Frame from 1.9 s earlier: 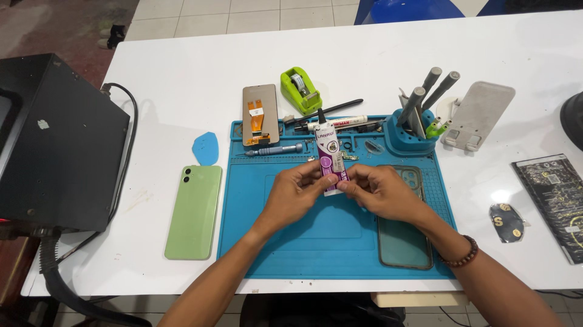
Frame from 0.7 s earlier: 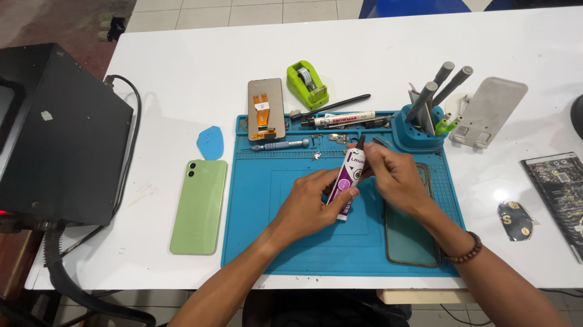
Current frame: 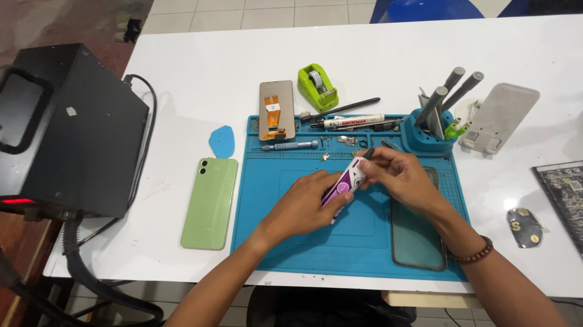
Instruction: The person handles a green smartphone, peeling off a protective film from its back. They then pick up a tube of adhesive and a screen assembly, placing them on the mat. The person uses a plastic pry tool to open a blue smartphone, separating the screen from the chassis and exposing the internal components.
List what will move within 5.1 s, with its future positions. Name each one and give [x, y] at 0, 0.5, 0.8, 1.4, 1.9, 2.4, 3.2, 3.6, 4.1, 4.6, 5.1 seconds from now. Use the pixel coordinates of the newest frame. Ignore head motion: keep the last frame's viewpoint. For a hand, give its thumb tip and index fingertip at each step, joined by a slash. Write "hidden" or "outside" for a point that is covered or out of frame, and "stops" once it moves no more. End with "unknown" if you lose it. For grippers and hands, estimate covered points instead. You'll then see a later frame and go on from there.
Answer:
white and purple adhesive tube: [346, 182] [339, 188] [340, 188] [338, 187] [330, 185] [325, 179] [247, 155] stops
screen assembly with orange flex cable: [277, 110] [277, 110] [277, 110] [277, 110] [277, 110] [277, 110] [277, 110] [275, 106] [302, 108] [343, 132] [333, 124]
left hand: [353, 197]/[346, 188] [348, 207]/[338, 175] [343, 207]/[336, 176] [338, 204]/[336, 172] [331, 201]/[326, 166] [320, 184]/[319, 171] [279, 124]/[250, 112] [298, 129]/[266, 116] [297, 117]/[290, 111] [339, 157]/[329, 138] [334, 162]/[318, 135]
right hand: [365, 166]/[354, 160] [360, 177]/[346, 173] [367, 167]/[346, 172] [359, 181]/[346, 172] [355, 178]/[339, 165] [348, 164]/[339, 159] [349, 172]/[348, 165] [351, 176]/[349, 169] [347, 172]/[343, 164] [352, 168]/[348, 153] [350, 177]/[347, 157]

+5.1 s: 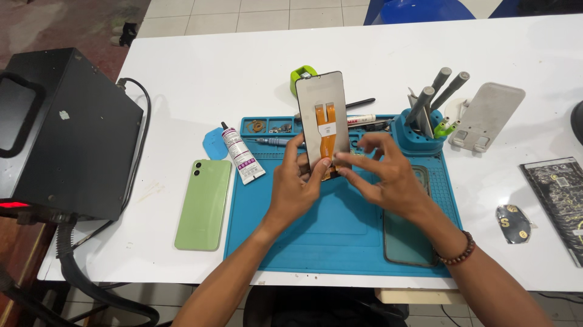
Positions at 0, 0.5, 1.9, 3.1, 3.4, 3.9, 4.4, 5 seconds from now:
screen assembly with orange flex cable: [324, 123] [327, 126] [290, 121] [316, 120] [312, 120] [316, 119] stops
left hand: [327, 161]/[311, 134] [329, 163]/[313, 135] [298, 146]/[283, 126] [317, 153]/[303, 128] [316, 154]/[302, 128] [316, 154]/[303, 127] [318, 161]/[307, 127] [318, 157]/[308, 125]
right hand: [343, 176]/[339, 155] [340, 166]/[342, 150] [337, 146]/[338, 139] [333, 159]/[331, 152] [332, 165]/[330, 151] [329, 166]/[330, 158] [337, 157]/[334, 147] [331, 169]/[328, 155]

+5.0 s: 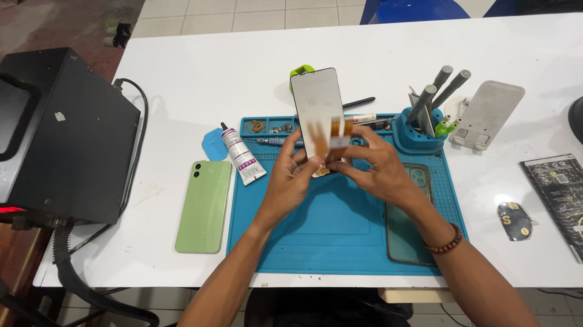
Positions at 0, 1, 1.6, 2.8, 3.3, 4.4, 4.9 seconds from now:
screen assembly with orange flex cable: [319, 120] [317, 128] [321, 126] [328, 123] [304, 154] [309, 201] [308, 202]
left hand: [318, 158]/[307, 125] [324, 165]/[306, 132] [320, 163]/[306, 135] [319, 158]/[314, 136] [289, 150]/[287, 136] [292, 181]/[288, 178] [297, 179]/[295, 171]
right hand: [332, 170]/[328, 155] [339, 158]/[332, 142] [334, 163]/[338, 135] [354, 143]/[357, 117] [386, 125]/[386, 127] [477, 95]/[477, 85] [447, 98]/[463, 77]

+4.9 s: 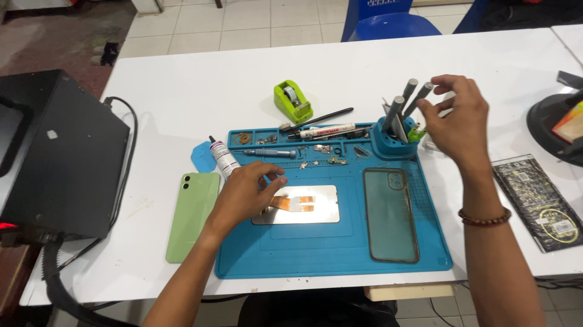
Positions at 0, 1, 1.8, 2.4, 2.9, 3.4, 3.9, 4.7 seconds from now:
blue-gray precision screwdriver: [271, 153] [257, 155] [272, 120] [271, 119] [268, 124] [217, 134] [156, 177] [183, 152]
left hand: [283, 182]/[281, 175] [254, 157]/[259, 150] [296, 128]/[272, 91] [296, 127]/[274, 94] [290, 129]/[259, 94] [245, 133]/[213, 110] [208, 171]/[198, 177] [233, 165]/[211, 160]
right hand: [420, 102]/[433, 82] [331, 128]/[338, 119] [331, 146]/[331, 139] [329, 147]/[329, 141] [302, 161]/[303, 144] [300, 158]/[299, 155] [256, 172]/[261, 171] [238, 167]/[235, 162]

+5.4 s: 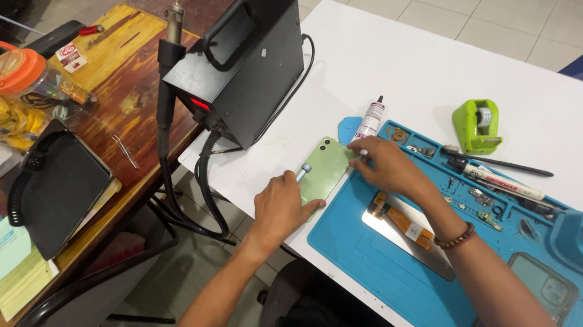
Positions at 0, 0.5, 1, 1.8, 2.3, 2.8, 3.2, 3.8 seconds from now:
blue-gray precision screwdriver: [301, 175] [289, 175] [292, 162] [274, 179] [292, 215] [323, 263] [321, 256] [301, 241]
green smartphone: [322, 174] [321, 186] [329, 184] [336, 179] [343, 188] [332, 197] [331, 195] [310, 179]
left hand: [323, 208]/[290, 187] [312, 202]/[294, 189] [310, 190]/[287, 177] [301, 194]/[287, 192] [311, 214]/[304, 208] [312, 238]/[298, 254] [309, 240]/[298, 247] [289, 223]/[281, 230]
right hand: [351, 164]/[348, 147] [367, 184]/[367, 177] [357, 162]/[354, 146] [368, 170]/[363, 160] [375, 184]/[367, 174] [366, 178]/[350, 157] [356, 181]/[354, 160] [330, 162]/[329, 146]

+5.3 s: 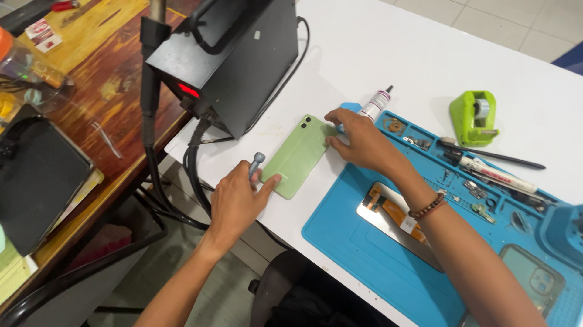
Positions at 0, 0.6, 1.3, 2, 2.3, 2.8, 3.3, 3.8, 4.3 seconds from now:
screen assembly with orange flex cable: [401, 223] [401, 223] [401, 223] [401, 223] [401, 223] [404, 223] [416, 202] [384, 134] [344, 182]
blue-gray precision screwdriver: [254, 168] [468, 185] outside outside [478, 196] [346, 137] [327, 127] [294, 114] [310, 94]
blue smartphone with black screen: hidden outside outside outside outside [389, 183] [358, 176] [327, 159] [345, 142]
left hand: [277, 181]/[254, 184] [462, 197]/[459, 191] outside outside [526, 220]/[499, 216] [377, 140]/[355, 142] [355, 131]/[337, 135] [320, 118]/[304, 126] [339, 97]/[322, 105]
right hand: [327, 139]/[327, 120] [494, 224]/[501, 210] outside outside outside/[576, 260] [403, 260]/[420, 199] [417, 196]/[422, 185] [398, 131]/[405, 130] [361, 173]/[368, 171]

